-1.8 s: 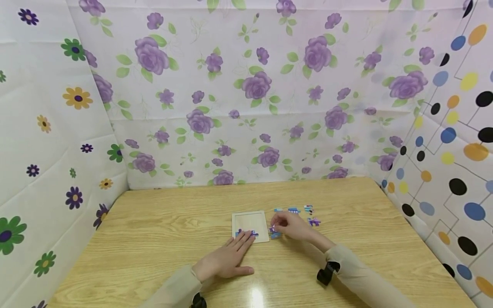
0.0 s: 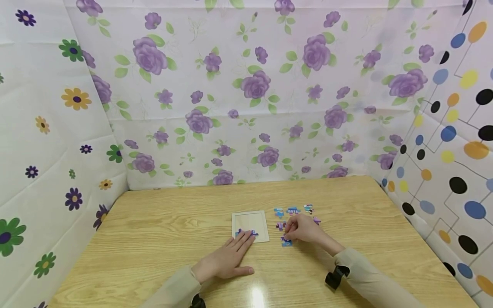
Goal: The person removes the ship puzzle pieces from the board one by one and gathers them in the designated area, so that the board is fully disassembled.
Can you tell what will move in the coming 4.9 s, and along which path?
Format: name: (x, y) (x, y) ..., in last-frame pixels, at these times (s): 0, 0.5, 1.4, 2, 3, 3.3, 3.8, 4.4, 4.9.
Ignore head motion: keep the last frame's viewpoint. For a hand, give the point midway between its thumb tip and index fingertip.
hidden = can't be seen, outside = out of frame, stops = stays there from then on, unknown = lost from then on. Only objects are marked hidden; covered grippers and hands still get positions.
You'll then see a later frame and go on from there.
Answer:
right hand: (282, 233) (276, 231) (258, 230) (254, 233) (251, 231) (250, 233) (250, 232) (251, 226) (257, 223)

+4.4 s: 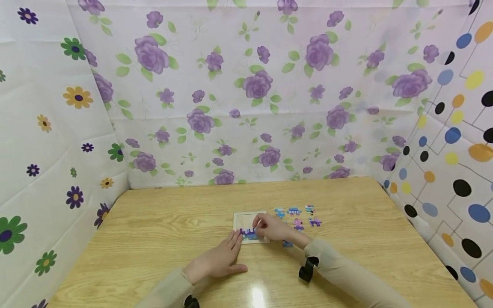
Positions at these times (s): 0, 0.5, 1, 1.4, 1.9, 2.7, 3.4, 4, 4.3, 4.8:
wide blue puzzle piece with purple hull: (251, 234) (257, 232) (263, 231) (268, 230) (277, 228) (292, 232) (300, 238) stops
right hand: (252, 227) (258, 224) (264, 224) (269, 223) (277, 222) (290, 224) (298, 230) stops

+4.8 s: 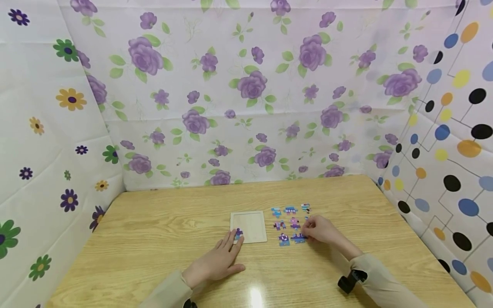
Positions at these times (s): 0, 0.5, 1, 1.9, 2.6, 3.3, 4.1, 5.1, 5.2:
light blue corner puzzle piece with purple tip: (238, 234) (238, 234) (238, 234) (238, 234) (238, 234) (238, 235) (244, 230) (259, 226) (262, 225)
right hand: (298, 230) (285, 226) (269, 227) (249, 227) (241, 227) (238, 228) (242, 224) (257, 219) (260, 219)

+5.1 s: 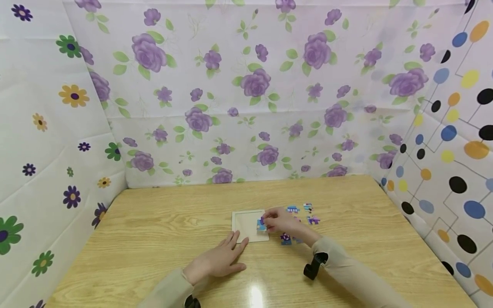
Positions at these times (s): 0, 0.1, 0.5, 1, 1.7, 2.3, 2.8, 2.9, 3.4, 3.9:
light blue corner puzzle piece with purple tip: (261, 225) (264, 224) (272, 224) (279, 224) (287, 225) (298, 221) (307, 224) (309, 224) (315, 229) (319, 234)
right hand: (259, 218) (262, 218) (269, 219) (275, 219) (283, 218) (293, 214) (303, 219) (304, 219) (310, 223) (314, 227)

